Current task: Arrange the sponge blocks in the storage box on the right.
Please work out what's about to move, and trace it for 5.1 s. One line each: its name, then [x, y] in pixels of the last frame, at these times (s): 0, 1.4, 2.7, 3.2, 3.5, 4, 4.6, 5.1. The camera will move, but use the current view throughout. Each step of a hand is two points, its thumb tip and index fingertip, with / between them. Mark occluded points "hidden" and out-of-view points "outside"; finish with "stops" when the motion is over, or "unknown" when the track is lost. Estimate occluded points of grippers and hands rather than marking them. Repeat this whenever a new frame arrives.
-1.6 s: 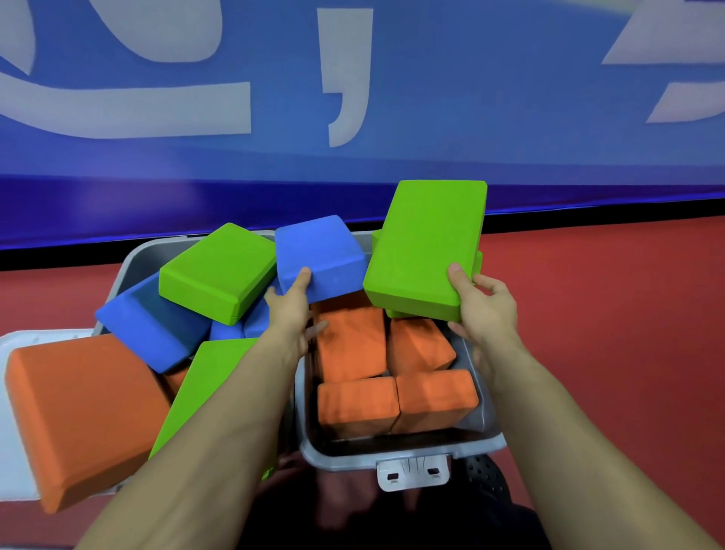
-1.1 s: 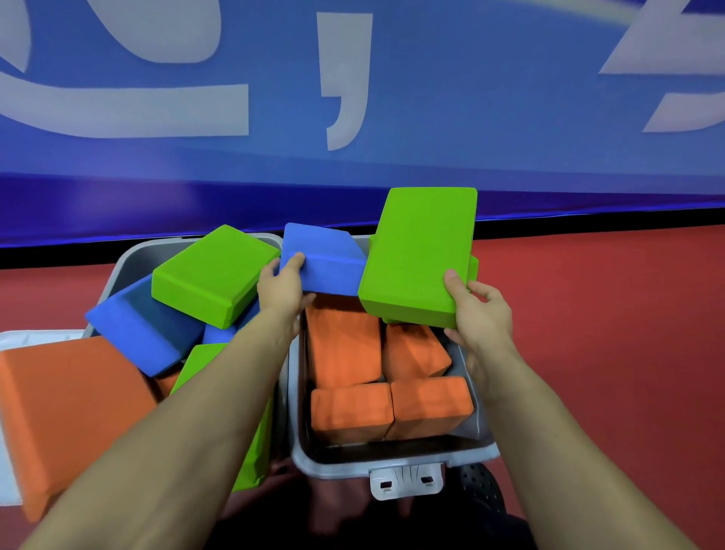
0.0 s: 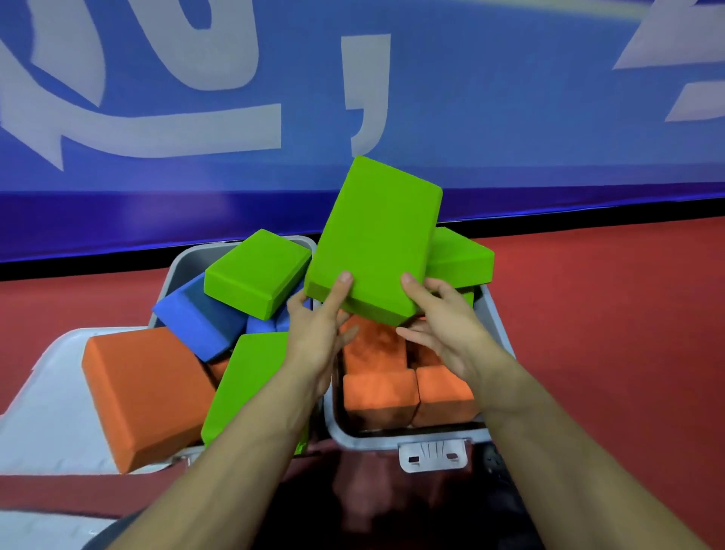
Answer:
green sponge block: [375, 239] [303, 229] [319, 244] [353, 243] [393, 238] [364, 240] [382, 267] [382, 267]
orange sponge block: [426, 354] [426, 354] [426, 354] [426, 354] [426, 354] [426, 354] [433, 337] [430, 334]
left hand: [352, 276]/[338, 282] [308, 242]/[260, 235] [327, 251]/[280, 240] [354, 251]/[318, 244] [382, 269]/[366, 268] [359, 262]/[332, 265] [379, 312]/[334, 323] [446, 368]/[403, 330]
right hand: [402, 279]/[409, 280] [386, 336]/[395, 308] [375, 362]/[374, 337] [415, 308]/[420, 303] [422, 285]/[440, 270] [428, 281]/[438, 277] [438, 330]/[455, 319] [418, 342]/[449, 327]

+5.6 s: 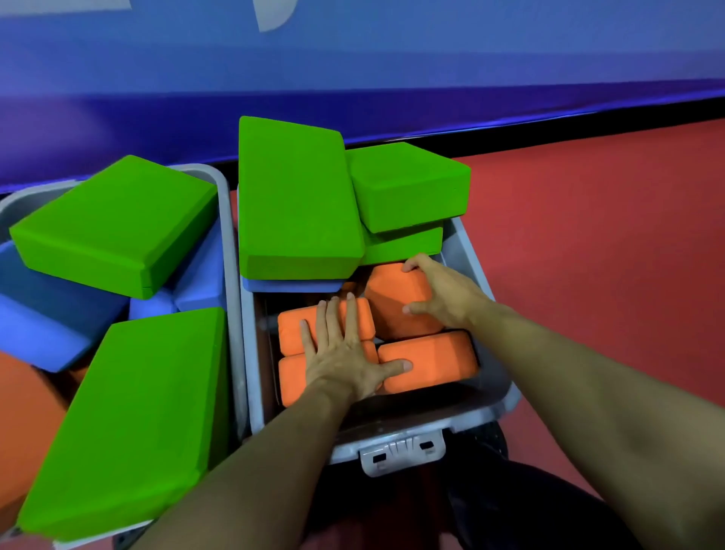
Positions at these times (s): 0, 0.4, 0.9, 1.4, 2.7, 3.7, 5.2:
green sponge block: [298, 201] [298, 201] [298, 201] [298, 201] [298, 201] [308, 242] [380, 392]
blue sponge block: [292, 286] [292, 286] [292, 286] [292, 286] [292, 286] [292, 286] [293, 236]
left hand: [412, 359]/[345, 291] [412, 365]/[334, 294] [408, 363]/[338, 293] [407, 357]/[345, 292] [394, 350]/[345, 301] [323, 316]/[255, 296] [301, 272]/[246, 271]
right hand: [404, 312]/[407, 273] [410, 314]/[393, 267] [421, 320]/[398, 274] [403, 325]/[390, 261] [392, 315]/[386, 285] [387, 329]/[401, 271] [380, 312]/[408, 282]

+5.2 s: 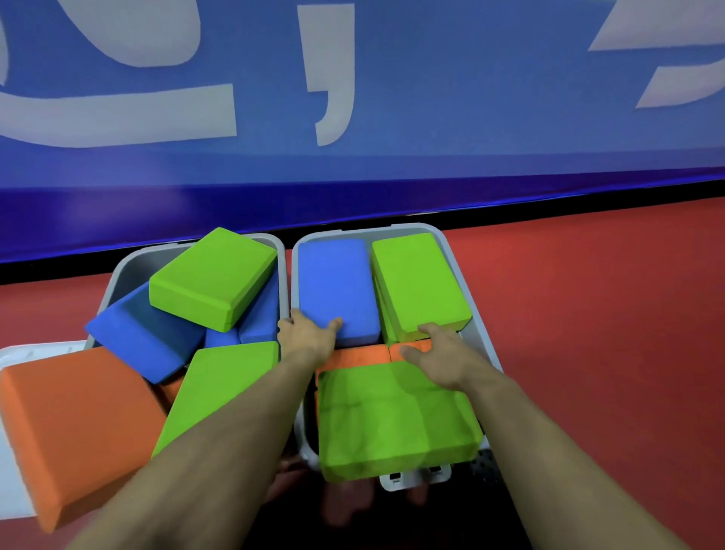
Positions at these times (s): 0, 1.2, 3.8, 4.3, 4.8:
blue sponge block: [338, 290] [335, 252] [445, 261] [449, 259] [471, 259]
green sponge block: [420, 281] [420, 281] [399, 269] [411, 250] [415, 312]
green sponge block: [392, 323] [392, 323] [380, 282] [377, 258] [390, 313]
orange sponge block: hidden [363, 326] [358, 310] [344, 307] [342, 311]
left hand: [339, 317]/[297, 315] [332, 269]/[342, 273] [369, 321]/[348, 298] [352, 272]/[326, 265] [351, 276]/[319, 268]
right hand: [397, 348]/[419, 328] [380, 267]/[394, 267] [411, 317]/[442, 263] [422, 318]/[471, 269] [457, 298]/[501, 265]

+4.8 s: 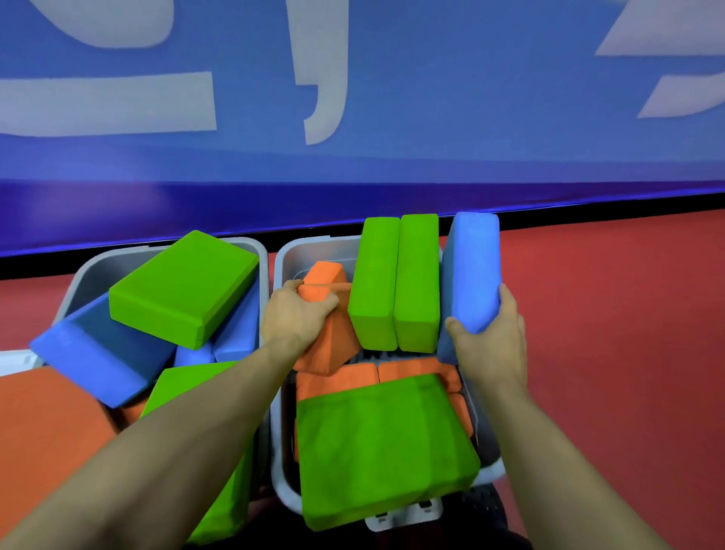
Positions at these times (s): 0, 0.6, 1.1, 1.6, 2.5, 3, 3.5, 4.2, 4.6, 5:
blue sponge block: [471, 278] [461, 275] [442, 279] [402, 287] [426, 287] stops
orange sponge block: [327, 329] [331, 308] [320, 319] [330, 317] [414, 250] [415, 245] [416, 239] [358, 303] [319, 317] [322, 340]
orange sponge block: [325, 273] hidden hidden hidden [338, 309] [338, 307] [333, 289] [212, 240] [194, 214] [214, 215]
left hand: [338, 292]/[303, 279] [336, 258]/[290, 245] [302, 292]/[255, 287] [294, 289]/[282, 315] [342, 334]/[313, 311] [331, 305]/[315, 292] [335, 283]/[304, 270] [229, 267]/[193, 262] [211, 248]/[156, 232] [225, 248]/[175, 229]
right hand: [454, 319]/[503, 285] [460, 327]/[497, 278] [451, 340]/[478, 296] [405, 312]/[433, 296] [406, 273]/[468, 251] unknown

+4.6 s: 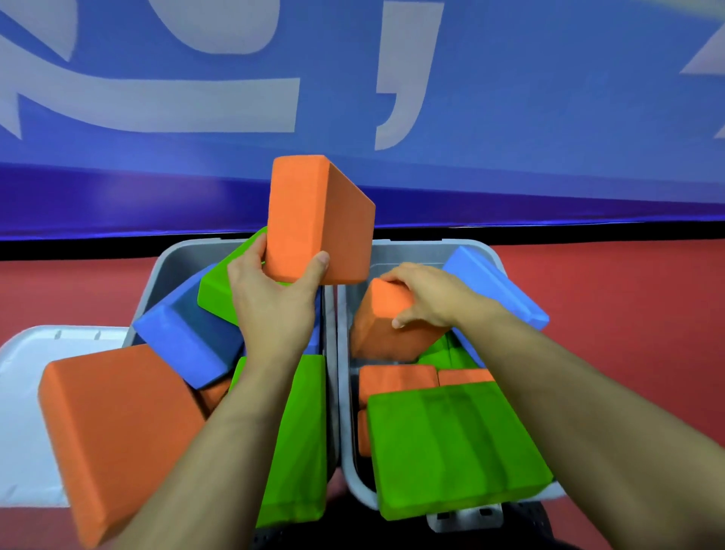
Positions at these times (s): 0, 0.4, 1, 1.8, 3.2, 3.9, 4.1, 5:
blue sponge block: [496, 293] [496, 293] [496, 293] [496, 293] [481, 305] [415, 215] [366, 205] [353, 238]
green sponge block: [436, 355] [436, 355] [436, 355] [436, 355] [436, 355] [436, 355] [436, 355] [439, 332]
orange sponge block: [391, 321] [384, 342] [377, 348] [424, 341] stops
orange sponge block: [318, 220] [336, 222] [343, 222] [403, 288] [378, 337] [388, 354] stops
left hand: [324, 251]/[269, 232] [337, 252]/[285, 230] [348, 250]/[296, 233] [329, 271]/[334, 281] [406, 328]/[372, 295] [435, 260]/[421, 259] [405, 241]/[365, 250] [374, 261]/[363, 271]
right hand: [393, 326]/[382, 277] [375, 352]/[369, 317] [372, 363]/[368, 329] [466, 305]/[483, 293] [489, 316]/[536, 304] [486, 261]/[470, 264] [459, 294]/[463, 290] [409, 306]/[429, 288]

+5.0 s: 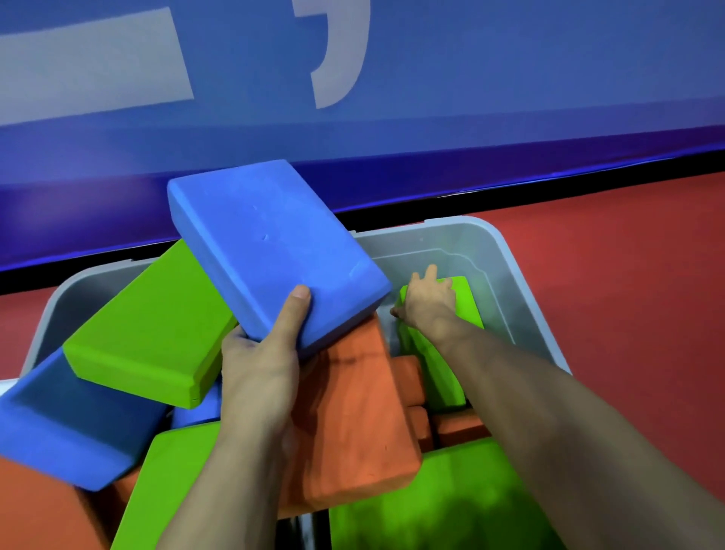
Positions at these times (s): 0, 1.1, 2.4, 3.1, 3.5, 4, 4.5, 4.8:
blue sponge block: [278, 252] [246, 266] [249, 271] [259, 266] [321, 300] [330, 328] [404, 353] [404, 353]
green sponge block: [464, 306] [464, 306] [464, 306] [449, 333] [459, 310] [541, 320] [532, 333] [505, 317]
green sponge block: [431, 352] [401, 261] [410, 315] [410, 315] [410, 315] [410, 315] hidden hidden
orange sponge block: [408, 380] [408, 380] [401, 361] [410, 376] [410, 376] [410, 376] hidden hidden
left hand: [307, 290]/[302, 299] [286, 296]/[278, 302] [284, 303]/[281, 306] [299, 298]/[285, 302] [324, 305]/[315, 326] [310, 332]/[234, 332] [513, 419]/[490, 287] [500, 387]/[447, 270]
right hand: [392, 311]/[417, 283] [413, 272]/[434, 220] [374, 339]/[394, 342] [445, 383]/[468, 331] [463, 324]/[504, 303] [646, 326]/[613, 333] [648, 314]/[608, 335] [612, 299]/[561, 318]

